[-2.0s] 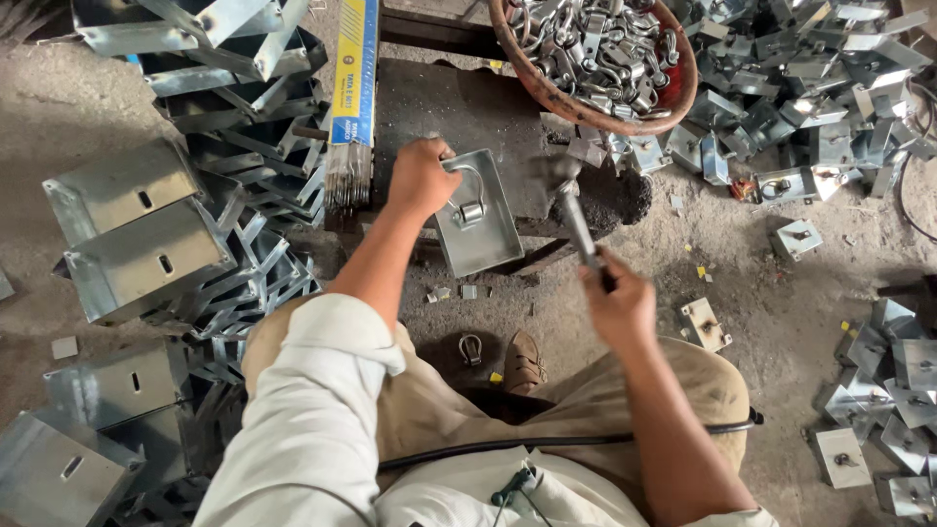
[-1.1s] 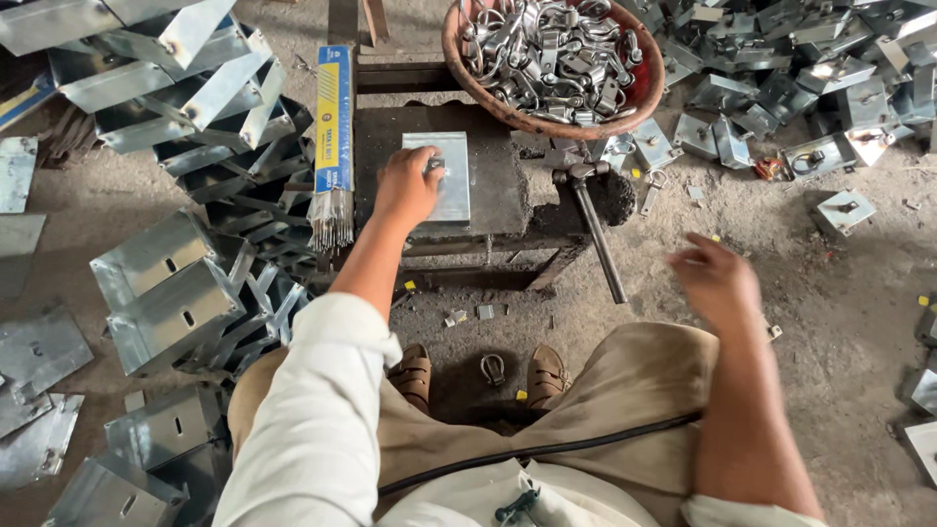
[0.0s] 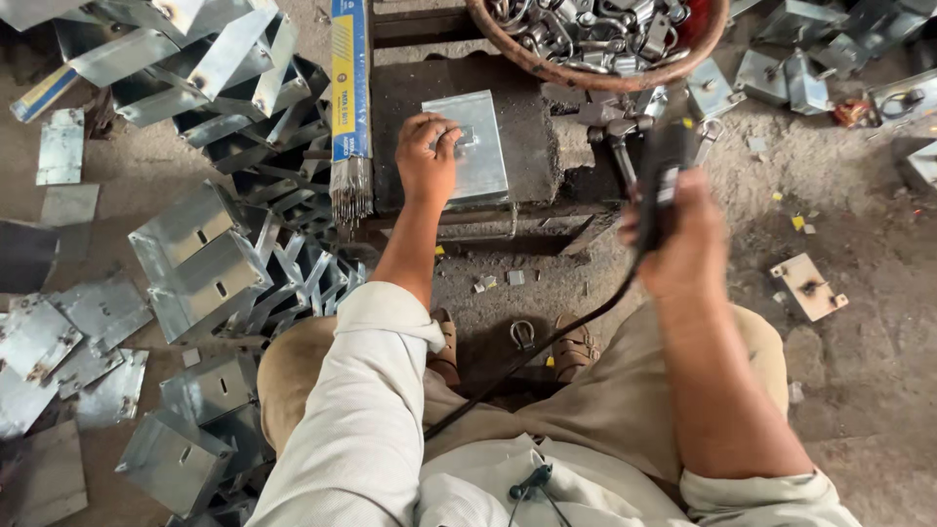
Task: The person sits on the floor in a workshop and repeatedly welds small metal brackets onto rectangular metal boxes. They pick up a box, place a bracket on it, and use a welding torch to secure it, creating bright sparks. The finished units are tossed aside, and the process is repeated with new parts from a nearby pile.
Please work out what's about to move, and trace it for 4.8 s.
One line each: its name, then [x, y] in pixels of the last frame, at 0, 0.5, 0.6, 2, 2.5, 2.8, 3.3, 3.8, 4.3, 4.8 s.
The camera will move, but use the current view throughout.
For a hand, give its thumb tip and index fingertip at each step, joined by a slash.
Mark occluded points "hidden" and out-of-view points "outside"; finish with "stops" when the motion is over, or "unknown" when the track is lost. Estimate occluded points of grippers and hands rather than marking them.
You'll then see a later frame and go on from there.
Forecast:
metal box with shackle fitted: [467, 145] [469, 145] [467, 142] [469, 138] [474, 139] [473, 138] [456, 148] [448, 158] [456, 195] [477, 183]
welding electrode holder with cable: [662, 179] [546, 191] [536, 193] [530, 186] [557, 173] [613, 162] [615, 174] [657, 199] [560, 222] [559, 224]
left hand: [453, 132]/[454, 126] [457, 130]/[454, 123] [458, 130]/[454, 122] [458, 124]/[453, 119] [457, 122]/[444, 107] [458, 127]/[445, 116] [509, 199]/[422, 167] [396, 216]/[476, 202] [410, 232]/[394, 148] [435, 243]/[415, 162]
right hand: [691, 177]/[667, 159] [513, 220]/[561, 174] [505, 223]/[550, 177] [499, 220]/[548, 171] [523, 209]/[574, 162] [578, 184]/[623, 150] [589, 185]/[626, 160] [645, 198]/[641, 201] [532, 242]/[567, 200] [526, 248]/[563, 205]

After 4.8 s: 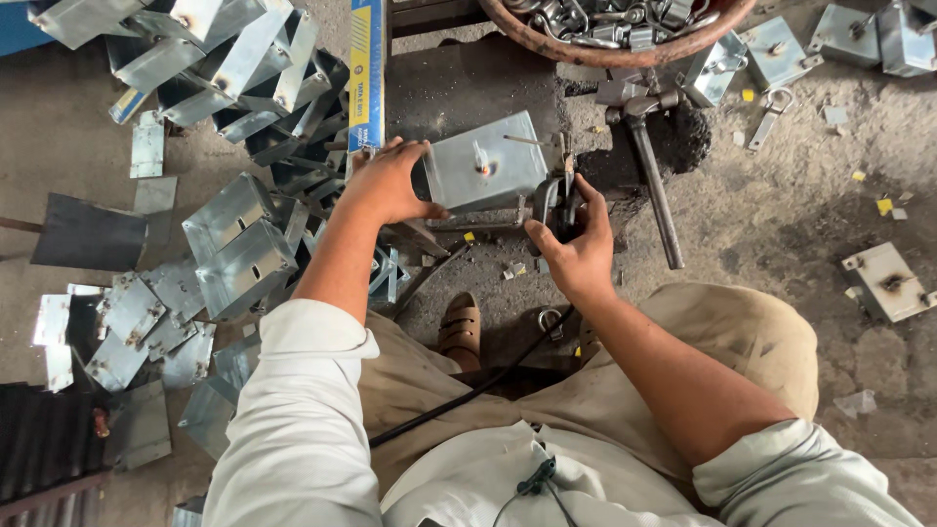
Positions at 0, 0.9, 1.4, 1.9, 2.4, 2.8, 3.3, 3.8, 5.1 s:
metal box with shackle fitted: [485, 161] [495, 150] [496, 152] [490, 153] [464, 161] stops
welding electrode holder with cable: [558, 201] [547, 198] [553, 197] [551, 198] [461, 241] [438, 231] [436, 234] [434, 228] [444, 220]
left hand: [444, 224]/[424, 142] [446, 214]/[439, 134] [452, 212]/[438, 130] [446, 206]/[426, 120] [336, 170]/[316, 160] [334, 187]/[315, 181] [315, 195]/[298, 186] [291, 204]/[267, 194] [294, 204]/[267, 193]
right hand: [530, 227]/[573, 180] [526, 225]/[563, 174] [529, 220]/[562, 171] [528, 216]/[564, 168] [493, 258]/[482, 231] [468, 254]/[454, 233] [482, 252]/[467, 227] [485, 244]/[468, 221] [492, 232]/[479, 209]

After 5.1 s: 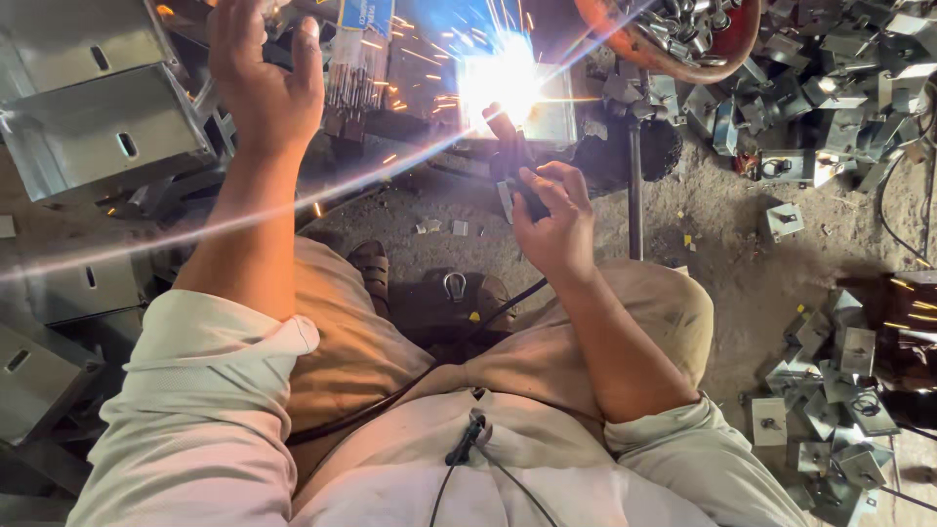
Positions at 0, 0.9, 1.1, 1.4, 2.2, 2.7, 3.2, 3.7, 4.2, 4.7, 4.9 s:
metal box with shackle fitted: [515, 102] [541, 126] [572, 113] [524, 153] outside hidden hidden hidden hidden hidden hidden
welding electrode holder with cable: [515, 165] [708, 393] [626, 406] [617, 399] [669, 393] stops
slotted metal box: [107, 136] [107, 136] [107, 136] [107, 136] [107, 136] [107, 136] [146, 63] [523, 159] [567, 191] [598, 208] [614, 211]
left hand: [301, 34]/outside [479, 167]/[513, 66] [504, 177]/[534, 85] [497, 183]/[553, 136] [550, 235]/[558, 201] [287, 137]/[262, 95] [183, 113]/[157, 95] [466, 174]/[436, 158] [479, 173]/[495, 162] [694, 114]/[707, 69] [693, 102]/[714, 42]
right hand: [520, 197]/[526, 169] [738, 407]/[719, 393] [646, 422]/[618, 403] [640, 410]/[616, 425] [744, 410]/[724, 420] [721, 239]/[711, 246] [592, 227]/[593, 225] [583, 228]/[585, 224] [560, 234]/[568, 213] [560, 231]/[576, 192] [580, 232]/[587, 194]

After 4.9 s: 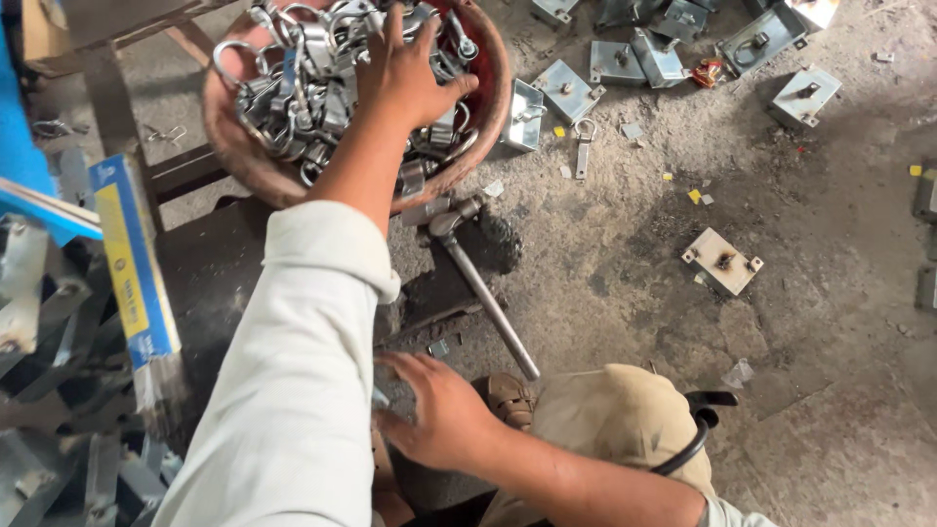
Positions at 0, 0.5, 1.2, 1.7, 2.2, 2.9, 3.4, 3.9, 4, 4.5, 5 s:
slotted metal box: [378, 395] hidden hidden hidden [340, 369] [324, 375] hidden hidden hidden [384, 391] [340, 373]
left hand: [470, 87]/[430, 13] [478, 54]/[446, 20] [444, 70]/[420, 31] [442, 71]/[422, 41] [426, 89]/[407, 73] [376, 132]/[356, 88] [470, 111]/[478, 37] [466, 104]/[467, 36] [469, 108]/[467, 36] [443, 109]/[457, 40] [384, 96]/[356, 2]
right hand: [380, 421]/[381, 353] [393, 447]/[380, 375] [391, 438]/[388, 387] [388, 413]/[377, 371] [383, 419]/[372, 384] [382, 427]/[372, 393] [393, 423]/[374, 382] [401, 422]/[381, 376] [400, 423]/[381, 375] [396, 422]/[385, 385] [400, 421]/[386, 383]

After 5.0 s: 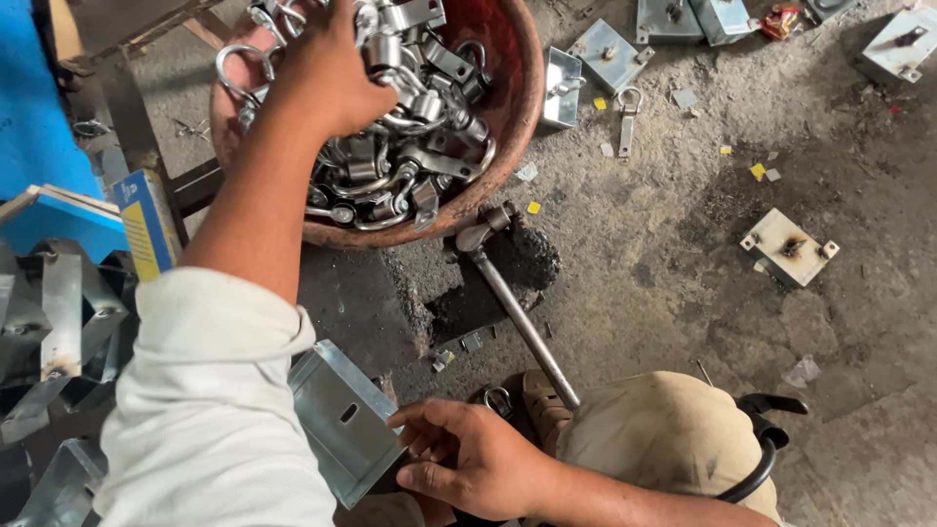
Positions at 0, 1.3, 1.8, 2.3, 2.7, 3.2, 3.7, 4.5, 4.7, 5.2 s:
ball-peen hammer: [517, 307] [517, 307] [517, 307] [517, 307] [494, 255] [463, 302] outside [413, 379] [405, 401] [394, 392]
steel shackle with bracket: hidden [250, 86] [244, 235] [278, 394] [295, 371] [320, 356] [331, 343] [327, 331] [320, 338] [333, 309]
left hand: [387, 92]/outside [269, 115]/[256, 103] [261, 259]/[255, 223] [230, 381]/[244, 378] [272, 343]/[272, 344] [299, 331]/[284, 327] [303, 320]/[307, 315] [296, 308]/[298, 301] [293, 315]/[290, 307] [300, 304]/[292, 296]
right hand: [404, 480]/[392, 427] [396, 478]/[390, 424] [422, 389]/[423, 354] [457, 342]/[461, 314] [519, 286]/[531, 248] [497, 348]/[510, 304] outside [460, 424]/[466, 391] [447, 442]/[452, 405] [449, 424]/[455, 406]

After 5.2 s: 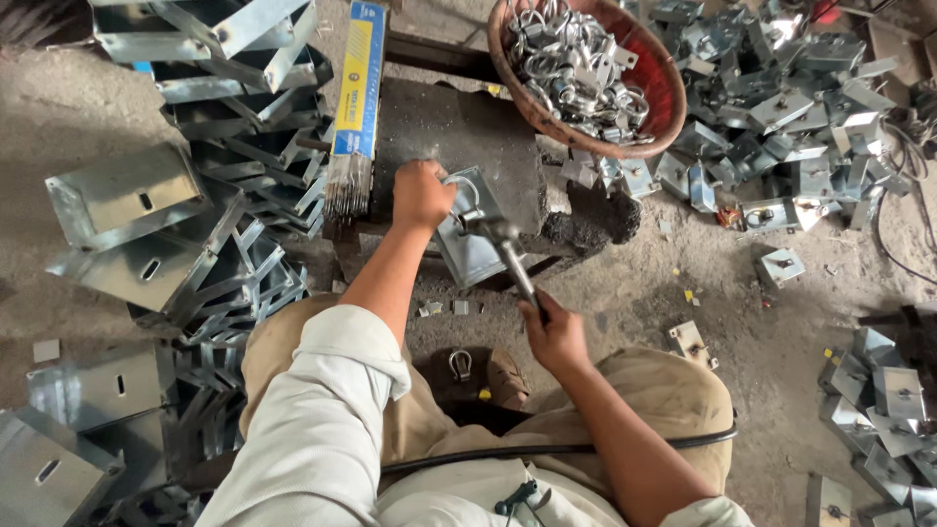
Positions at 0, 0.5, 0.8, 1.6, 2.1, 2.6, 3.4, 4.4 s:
ball-peen hammer: [512, 263] [516, 258] [577, 233] [592, 257] stops
welding electrode holder with cable: [712, 407] [712, 407] [712, 407] [712, 407] [691, 418] [751, 348] [567, 248] [528, 240]
slotted metal box: [471, 234] [471, 234] [474, 245] [456, 188] [477, 192] [474, 191] stops
left hand: [450, 184]/[443, 178] [445, 186]/[440, 174] [465, 198]/[457, 186] [450, 173]/[453, 169] [470, 176]/[471, 170] [462, 171]/[464, 169] [457, 173]/[457, 170] [461, 172]/[457, 169]
right hand: [535, 305]/[536, 300] [534, 296]/[540, 280] [583, 277]/[596, 255] [594, 283]/[614, 257] [680, 396]/[665, 404] [742, 364]/[762, 339] [537, 261]/[565, 236] [494, 256]/[529, 227]

